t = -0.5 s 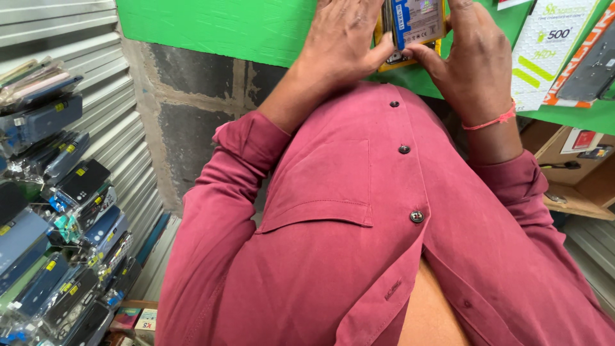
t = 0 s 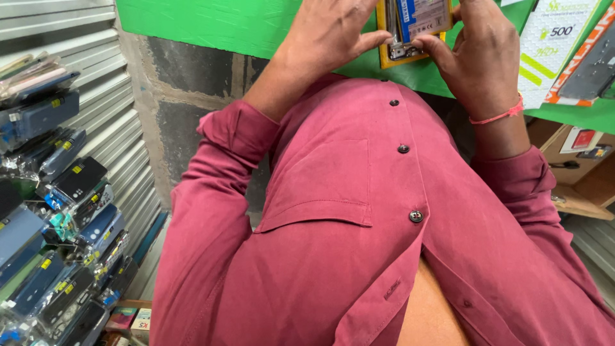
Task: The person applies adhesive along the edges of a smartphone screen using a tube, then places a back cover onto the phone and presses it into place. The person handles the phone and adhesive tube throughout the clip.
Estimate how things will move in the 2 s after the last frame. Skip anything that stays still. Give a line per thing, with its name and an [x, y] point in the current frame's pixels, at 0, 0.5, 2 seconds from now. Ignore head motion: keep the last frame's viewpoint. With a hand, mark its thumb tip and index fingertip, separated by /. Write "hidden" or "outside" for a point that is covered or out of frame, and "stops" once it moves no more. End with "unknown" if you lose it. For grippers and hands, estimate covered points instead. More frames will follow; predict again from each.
right hand: [420, 41]/[456, 18] [416, 42]/[457, 23] [407, 44]/[443, 8]

